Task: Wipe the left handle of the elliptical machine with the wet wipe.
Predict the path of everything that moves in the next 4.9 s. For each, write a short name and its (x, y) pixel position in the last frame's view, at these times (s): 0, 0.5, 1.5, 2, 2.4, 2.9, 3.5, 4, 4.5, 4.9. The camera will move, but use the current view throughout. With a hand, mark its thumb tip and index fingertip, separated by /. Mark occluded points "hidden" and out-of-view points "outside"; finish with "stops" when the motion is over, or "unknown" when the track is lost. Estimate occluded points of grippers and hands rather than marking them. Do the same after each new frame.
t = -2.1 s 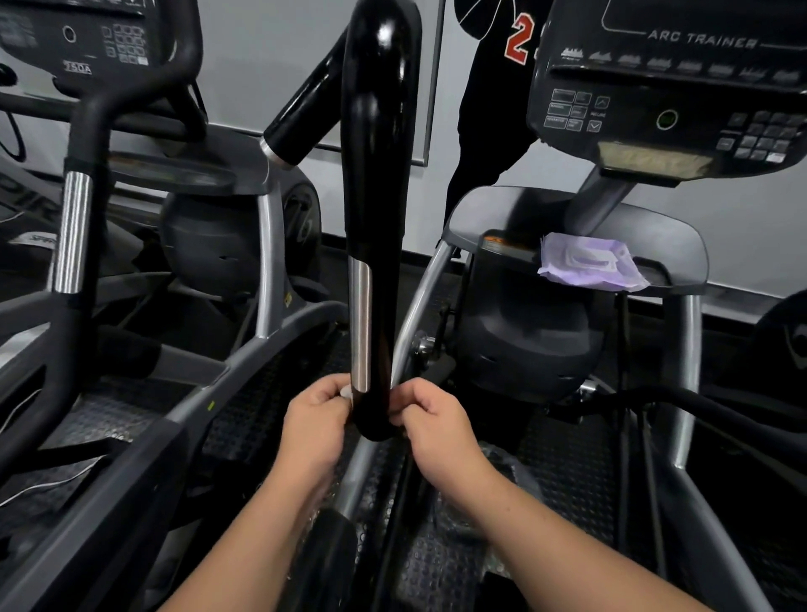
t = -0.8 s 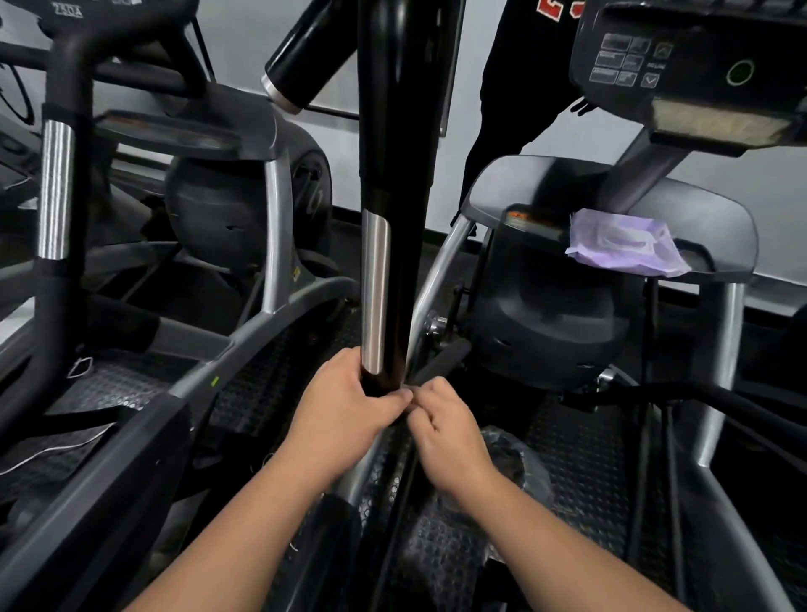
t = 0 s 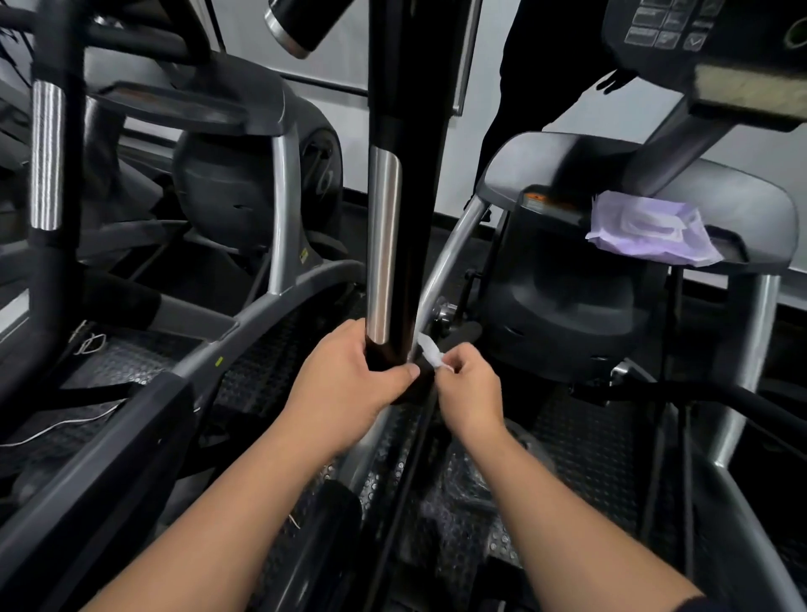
white wet wipe: (431, 352) (437, 394) (433, 339) (415, 353) (432, 333) (421, 344) (455, 350) (466, 358) (453, 354) (448, 351)
right hand: (445, 370)/(441, 371) (399, 400)/(395, 379) (454, 355)/(435, 342) (427, 352)/(411, 355) (456, 351)/(427, 340) (442, 368)/(415, 339) (455, 362)/(449, 360) (456, 372)/(458, 351) (451, 351)/(448, 358) (453, 368)/(451, 344)

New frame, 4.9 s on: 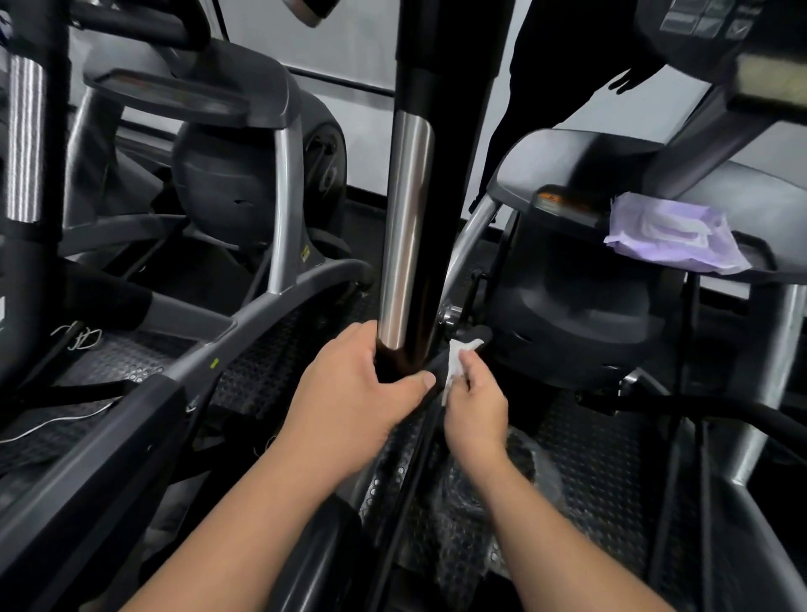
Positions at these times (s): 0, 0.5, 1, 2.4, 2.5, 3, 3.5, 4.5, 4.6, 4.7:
white wet wipe: (458, 360) (445, 347) (431, 355) (467, 373) (437, 407) (424, 420) (407, 439) (412, 406) (389, 416) (375, 417)
left hand: (432, 368)/(403, 362) (433, 372)/(411, 361) (431, 374)/(411, 359) (432, 374)/(406, 367) (432, 376)/(406, 367) (429, 375)/(406, 367) (430, 377)/(405, 371) (408, 387)/(415, 362) (386, 381)/(409, 361) (355, 379)/(379, 349)
right hand: (463, 379)/(461, 352) (465, 374)/(442, 349) (444, 405)/(403, 364) (462, 380)/(464, 363) (432, 399)/(429, 383) (411, 419)/(420, 402) (415, 416)/(417, 408) (402, 422)/(415, 403) (388, 412)/(410, 409) (382, 417)/(405, 429)

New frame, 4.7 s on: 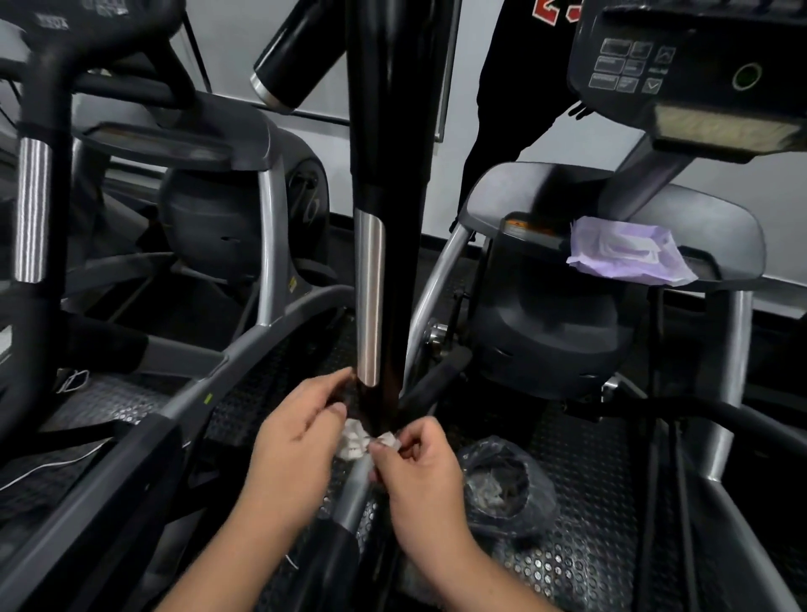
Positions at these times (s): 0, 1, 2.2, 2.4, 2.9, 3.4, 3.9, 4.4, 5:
white wet wipe: (361, 442) (347, 406) (395, 455) (385, 456) (402, 453) (431, 378) (438, 357) (458, 363) (453, 380)
left hand: (341, 409)/(361, 380) (355, 403)/(365, 388) (387, 451)/(380, 434) (384, 447)/(383, 432) (380, 448)/(384, 428) (440, 501)/(447, 482) (433, 401)/(429, 385) (426, 409)/(423, 403) (431, 403)/(427, 393)
right hand: (368, 441)/(388, 450) (407, 430)/(390, 424) (401, 454)/(399, 448) (395, 451)/(399, 442) (405, 442)/(409, 435) (412, 392)/(401, 391) (429, 372)/(426, 383) (457, 367)/(461, 380) (454, 393)/(459, 392)

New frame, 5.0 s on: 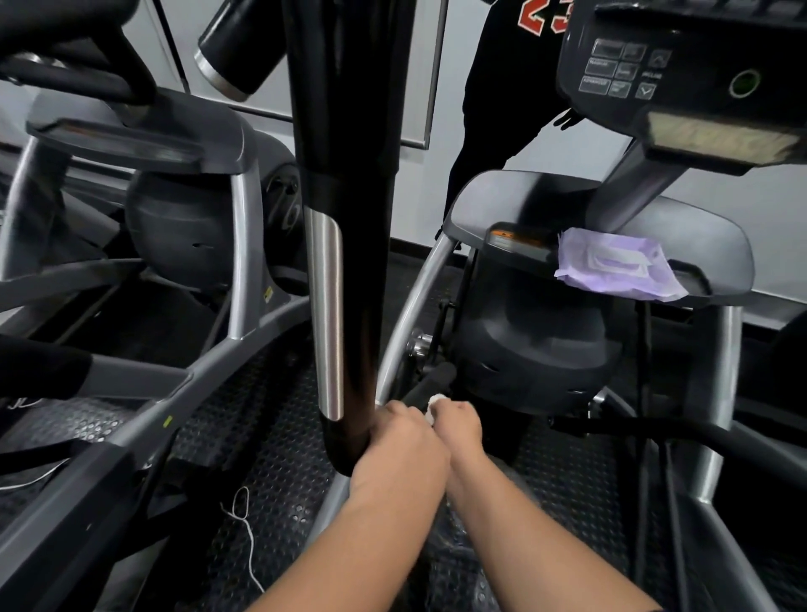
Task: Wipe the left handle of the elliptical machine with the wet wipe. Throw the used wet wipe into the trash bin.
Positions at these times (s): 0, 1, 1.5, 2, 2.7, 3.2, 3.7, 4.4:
white wet wipe: (435, 404) (432, 386) (411, 401) (416, 393) (426, 381) (500, 435) (535, 491) (497, 525)
left hand: (408, 435)/(405, 421) (406, 432)/(402, 422) (406, 428)/(403, 408) (404, 430)/(403, 408) (406, 422)/(404, 413) (492, 416)/(483, 414) (506, 461)/(501, 468) (471, 501)/(468, 504)
right hand: (436, 418)/(441, 418) (426, 386)/(424, 394) (401, 414)/(404, 415) (409, 403)/(407, 405) (424, 383)/(419, 390) (498, 418)/(497, 419) (551, 484)/(545, 477) (506, 514)/(505, 503)

